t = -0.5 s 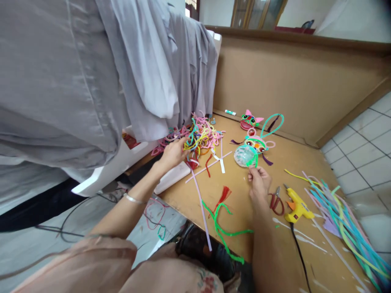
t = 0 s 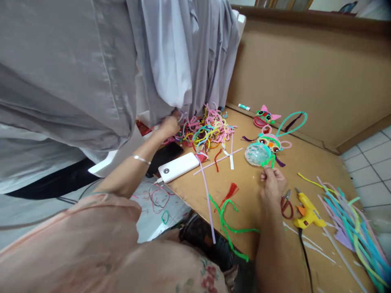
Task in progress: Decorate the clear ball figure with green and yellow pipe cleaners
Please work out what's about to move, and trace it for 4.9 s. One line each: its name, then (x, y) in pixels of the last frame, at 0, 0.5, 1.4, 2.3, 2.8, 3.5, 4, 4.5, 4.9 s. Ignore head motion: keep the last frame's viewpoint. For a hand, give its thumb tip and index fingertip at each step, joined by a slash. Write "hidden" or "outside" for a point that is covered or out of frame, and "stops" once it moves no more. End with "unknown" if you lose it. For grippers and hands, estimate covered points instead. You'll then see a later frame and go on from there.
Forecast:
bent green pipe cleaner shape: (269, 161) (270, 161) (268, 161) (254, 158) (253, 177) (253, 161) (250, 156) stops
green pipe cleaner strand: hidden hidden (224, 81) (253, 135) (272, 168) (253, 188) (250, 188) (248, 188) (247, 188)
left hand: (177, 126)/(179, 117) (181, 142)/(184, 140) (217, 97)/(216, 97) (251, 159)/(250, 160) (253, 176)/(248, 178) (252, 162)/(247, 165) (249, 160)/(245, 156) stops
right hand: (266, 166)/(267, 172) (265, 166)/(267, 172) (263, 165)/(265, 173) (257, 167)/(255, 165) (282, 165)/(280, 157) (258, 163)/(257, 166) (255, 162)/(255, 165) (250, 162)/(250, 165) (250, 163)/(249, 166)

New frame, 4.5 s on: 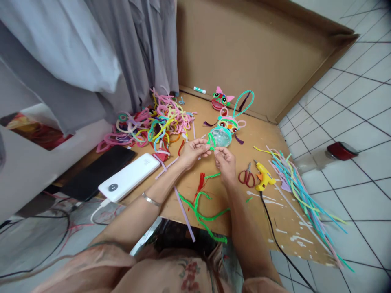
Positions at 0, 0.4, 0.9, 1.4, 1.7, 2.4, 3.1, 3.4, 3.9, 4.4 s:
left hand: (212, 147)/(207, 144) (213, 147)/(208, 145) (214, 146)/(210, 151) (215, 147)/(210, 151) (214, 147)/(209, 151) (214, 147)/(210, 151) (214, 148)/(210, 150) (215, 148)/(211, 151) stops

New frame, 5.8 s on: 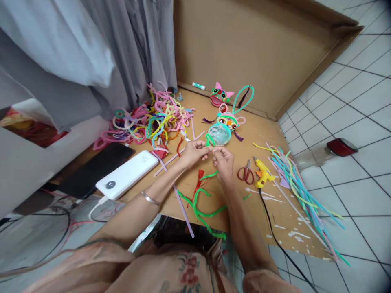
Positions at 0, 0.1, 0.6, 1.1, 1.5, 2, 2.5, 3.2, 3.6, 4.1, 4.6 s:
bent green pipe cleaner shape: (210, 141) (209, 140) (208, 139) (211, 140) (209, 139) (209, 139) (207, 140) (208, 140) (208, 153) (220, 166) (216, 145)
green pipe cleaner strand: (214, 174) (214, 173) (212, 172) (212, 173) (214, 173) (212, 175) (209, 174) (203, 166) (213, 148) (210, 142) (218, 140)
left hand: (217, 148)/(208, 151) (216, 147)/(208, 150) (215, 146)/(207, 150) (216, 145)/(210, 150) (215, 143)/(208, 148) (216, 144)/(209, 151) (215, 148)/(208, 152) (205, 148)/(202, 152) (209, 158)/(206, 162) (215, 170)/(207, 172) (219, 152)/(212, 160)
right hand: (214, 147)/(214, 152) (214, 147)/(213, 152) (212, 148)/(209, 151) (213, 148)/(211, 152) (214, 147)/(211, 151) (212, 149)/(210, 153) (211, 151)/(208, 151) (211, 152)/(206, 149) (215, 150)/(213, 153) (216, 152)/(219, 156) (225, 145)/(227, 149)

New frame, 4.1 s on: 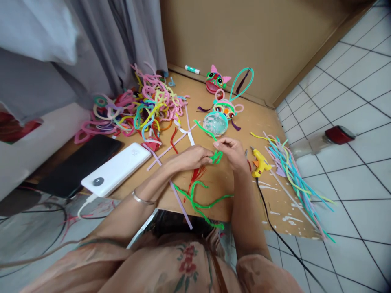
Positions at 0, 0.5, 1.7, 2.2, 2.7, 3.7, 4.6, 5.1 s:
bent green pipe cleaner shape: (217, 157) (213, 135) (211, 140) (212, 140) (213, 138) (210, 137) (214, 136) (209, 136)
green pipe cleaner strand: (206, 132) (215, 129) (214, 146) (215, 140) (215, 142) (212, 137) (215, 140) (213, 139)
left hand: (212, 161)/(204, 164) (216, 143)/(209, 151) (211, 148)/(206, 151) (213, 150)/(203, 153) (212, 146)/(204, 151) (212, 147)/(202, 153) (213, 141)/(213, 142) (210, 135)/(206, 141)
right hand: (213, 143)/(216, 147) (222, 135)/(225, 139) (227, 134)/(226, 127) (211, 140)/(212, 145) (211, 139)/(212, 143) (210, 143)/(211, 142) (212, 140)/(214, 143) (215, 136)/(213, 144)

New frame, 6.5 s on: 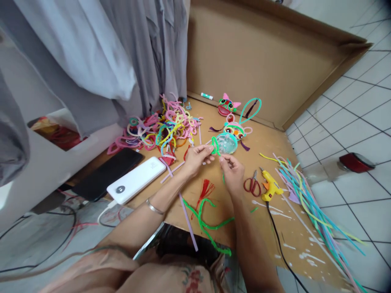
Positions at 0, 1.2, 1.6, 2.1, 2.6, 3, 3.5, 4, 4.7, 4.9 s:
bent green pipe cleaner shape: (216, 146) (214, 146) (213, 148) (219, 165) (226, 172) (227, 163) (221, 152) (221, 152) stops
green pipe cleaner strand: (218, 152) (216, 152) (214, 156) (224, 156) (228, 158) (228, 161) (222, 153) stops
left hand: (215, 147)/(214, 152) (219, 151)/(213, 149) (216, 151)/(213, 150) (220, 166)/(219, 168) (223, 176)/(225, 174) (228, 168)/(224, 166) (225, 158)/(219, 154) (224, 157)/(217, 153) (222, 154)/(217, 157) (221, 154)/(217, 159)
right hand: (220, 157)/(218, 158) (216, 160)/(213, 161) (213, 163)/(212, 154) (223, 160)/(222, 163) (227, 160)/(229, 162) (227, 160)/(228, 155) (223, 159)/(223, 158) (218, 158)/(219, 159) (219, 160)/(216, 161) (218, 160)/(216, 161)

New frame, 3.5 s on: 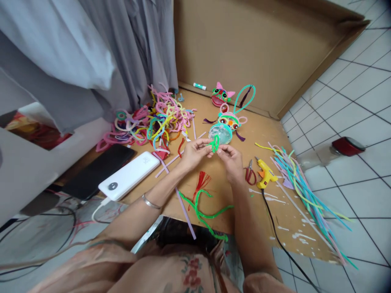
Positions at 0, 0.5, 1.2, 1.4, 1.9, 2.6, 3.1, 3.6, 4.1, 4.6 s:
bent green pipe cleaner shape: (215, 143) (215, 143) (212, 144) (212, 145) (212, 146) (211, 141) (208, 139) (207, 140) (212, 153) (215, 157)
green pipe cleaner strand: (216, 144) (216, 144) (214, 144) (214, 145) (215, 145) (212, 144) (212, 142) (210, 142) (215, 153) (218, 155)
left hand: (219, 148)/(213, 145) (218, 148)/(212, 144) (216, 145)/(212, 149) (215, 144)/(211, 151) (211, 140)/(212, 150) (213, 142)/(209, 147) (216, 146)/(210, 144) (216, 146)/(209, 145) (220, 159)/(215, 158) (222, 164)/(217, 162)
right hand: (217, 149)/(218, 149) (212, 149)/(213, 150) (213, 151)/(210, 152) (213, 151)/(210, 153) (215, 150)/(215, 154) (214, 149)/(212, 150) (215, 148)/(213, 152) (211, 152)/(212, 149) (216, 150)/(215, 149) (216, 149)/(218, 149)

